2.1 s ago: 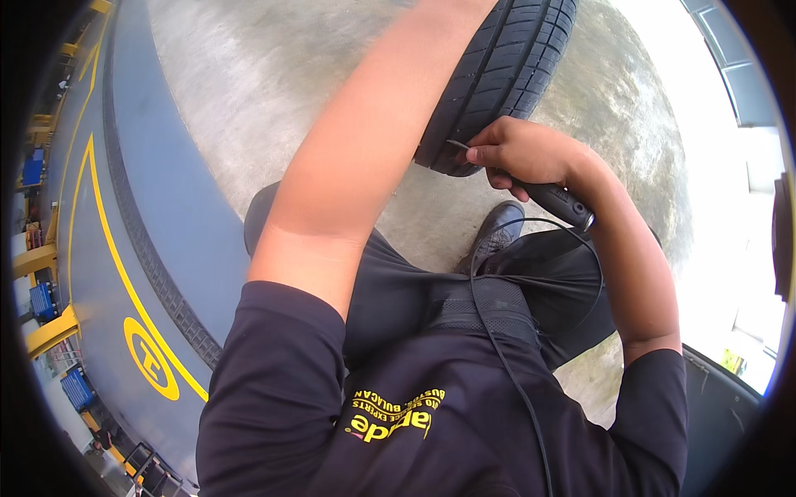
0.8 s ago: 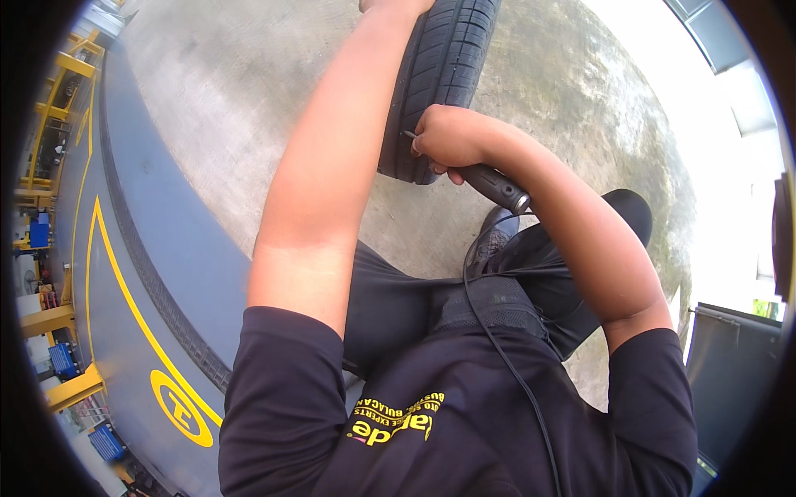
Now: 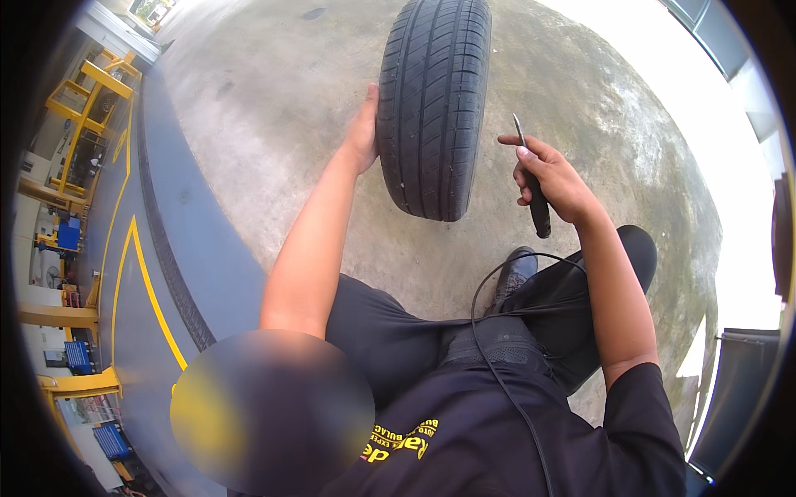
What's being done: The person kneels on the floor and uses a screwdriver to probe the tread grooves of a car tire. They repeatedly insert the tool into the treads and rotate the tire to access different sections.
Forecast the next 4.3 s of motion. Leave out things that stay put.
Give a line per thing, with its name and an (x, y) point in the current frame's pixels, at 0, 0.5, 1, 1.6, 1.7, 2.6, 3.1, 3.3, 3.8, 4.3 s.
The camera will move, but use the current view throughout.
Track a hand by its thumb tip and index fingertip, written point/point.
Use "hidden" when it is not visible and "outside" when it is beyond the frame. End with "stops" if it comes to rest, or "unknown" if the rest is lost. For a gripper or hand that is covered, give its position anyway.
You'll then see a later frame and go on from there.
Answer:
black car tire: (433, 102) (446, 104) (454, 100) (459, 107) (457, 107) (459, 102) (459, 106) stops
black-handled screwdriver: (531, 176) (520, 164) (537, 152) (640, 134) (650, 144) (557, 112) (551, 107) (553, 106) (557, 97) (575, 91)
left hand: (373, 81)/(403, 95) (449, 93)/(383, 63) (463, 98)/(388, 74) (479, 90)/(440, 44) (469, 91)/(430, 46) (473, 98)/(439, 50) stops
right hand: (519, 148)/(500, 146) (503, 153)/(501, 149) (524, 150)/(519, 152) (618, 131)/(619, 131) (638, 147)/(639, 144) (551, 106)/(529, 100) (538, 99)/(528, 99) (548, 99)/(530, 94) (550, 94)/(533, 89) (552, 83)/(540, 87)

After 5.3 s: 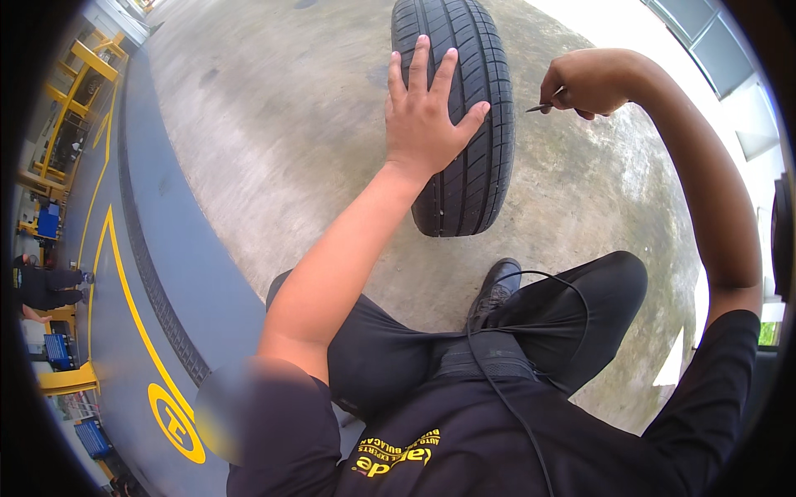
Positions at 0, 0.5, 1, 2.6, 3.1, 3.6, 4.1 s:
black-handled screwdriver: (572, 97) (584, 72) (554, 146) (566, 104) (577, 99) (571, 98) (610, 112)
right hand: (564, 98)/(555, 107) (554, 74)/(555, 82) (538, 190)/(545, 184) (553, 108)/(549, 113) (540, 101)/(522, 96) (539, 100)/(518, 99) (575, 99)/(562, 96)

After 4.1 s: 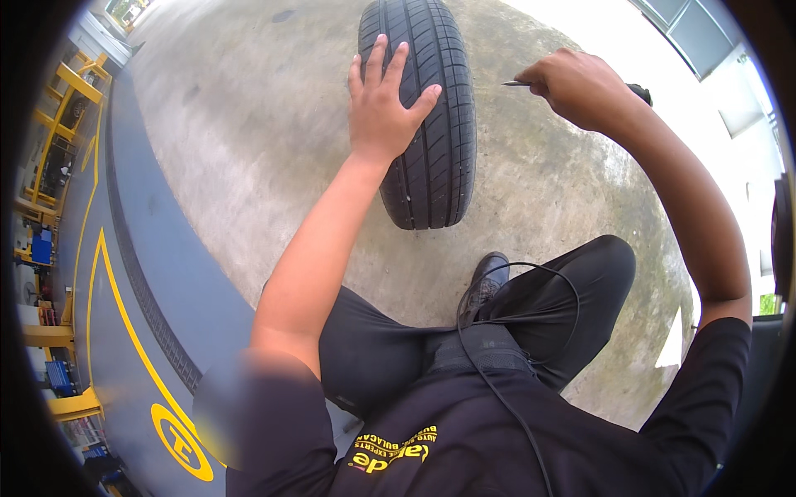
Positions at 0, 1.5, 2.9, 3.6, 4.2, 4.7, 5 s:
black-handled screwdriver: (577, 89) (517, 158) (514, 151) (526, 114) (504, 166) (508, 149) (531, 121)
left hand: (437, 92)/(403, 49) (441, 92)/(404, 49) (421, 86)/(391, 50) (417, 95)/(395, 56) (423, 97)/(401, 58) (426, 92)/(407, 54) (429, 91)/(411, 55)
right hand: (539, 80)/(527, 79) (483, 111)/(485, 126) (479, 116)/(473, 125) (486, 111)/(488, 130) (466, 129)/(471, 148) (484, 110)/(478, 133) (488, 109)/(488, 107)

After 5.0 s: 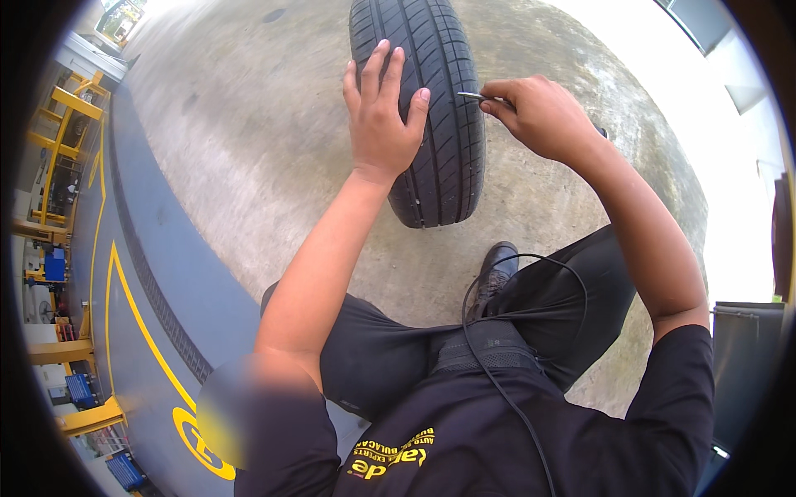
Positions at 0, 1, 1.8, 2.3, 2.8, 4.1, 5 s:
black car tire: (423, 107) (415, 113) (422, 108) (416, 105) (431, 141) (404, 128) (403, 133)
black-handled screwdriver: (532, 114) (545, 119) (559, 118) (495, 156) (514, 164) (500, 275) (477, 221)
left hand: (423, 90)/(401, 53) (409, 91)/(389, 56) (414, 87)/(388, 53) (358, 125)/(387, 121) (358, 136)/(401, 140) (420, 82)/(377, 44) (425, 80)/(387, 47)
right hand: (486, 105)/(487, 101) (519, 108)/(520, 112) (521, 103)/(526, 108) (476, 115)/(473, 139) (488, 122)/(482, 145) (473, 269)/(486, 260) (465, 207)/(452, 163)

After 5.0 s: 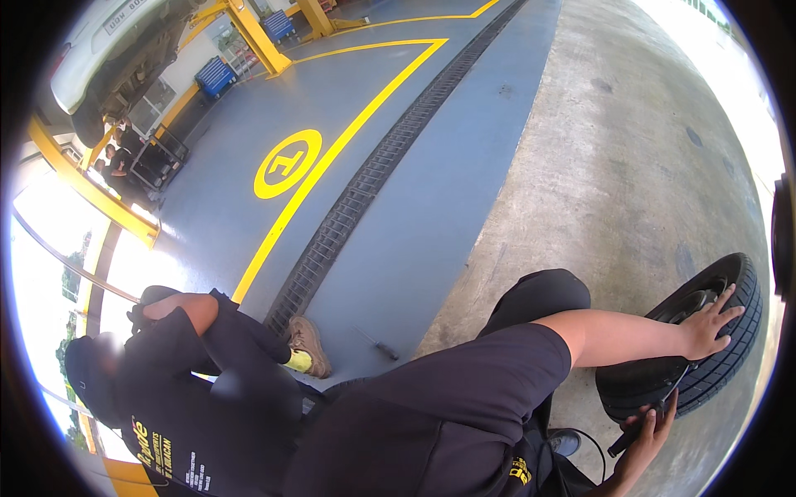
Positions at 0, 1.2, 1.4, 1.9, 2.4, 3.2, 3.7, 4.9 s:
black car tire: (684, 342) (677, 355) (675, 357) (705, 343) (699, 355) (701, 350) (697, 355) (684, 368)
black-handled screwdriver: (642, 422) hidden hidden (668, 429) (696, 420) (688, 423) (666, 429) (633, 445)
right hand: (654, 412)/(677, 390) (678, 381)/(697, 370) (683, 389)/(701, 376) (675, 425)/(688, 400) (699, 407)/(705, 391) (675, 430)/(686, 407) (668, 422)/(682, 404) (632, 439)/(645, 417)

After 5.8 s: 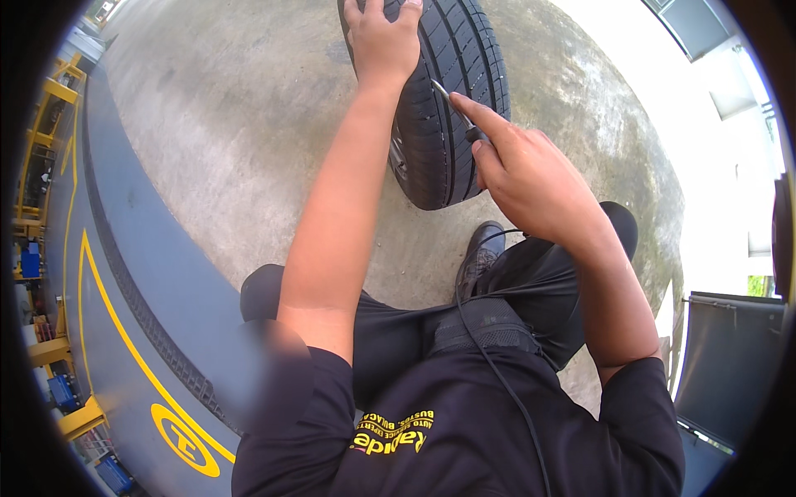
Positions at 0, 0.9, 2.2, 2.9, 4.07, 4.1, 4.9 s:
black car tire: (435, 92) (446, 102) (454, 118) (448, 120) (459, 131) stops
black-handled screwdriver: (481, 145) (484, 207) (482, 198) (480, 224) (489, 200) (491, 201) (481, 208)
left hand: (410, 1)/outside (414, 1)/outside outside outside outside stops
right hand: (490, 151)/(469, 108) (480, 211)/(468, 159) (478, 205)/(467, 157) (477, 228)/(467, 181) (491, 197)/(475, 160) (492, 198)/(476, 161) (481, 207)/(472, 168)

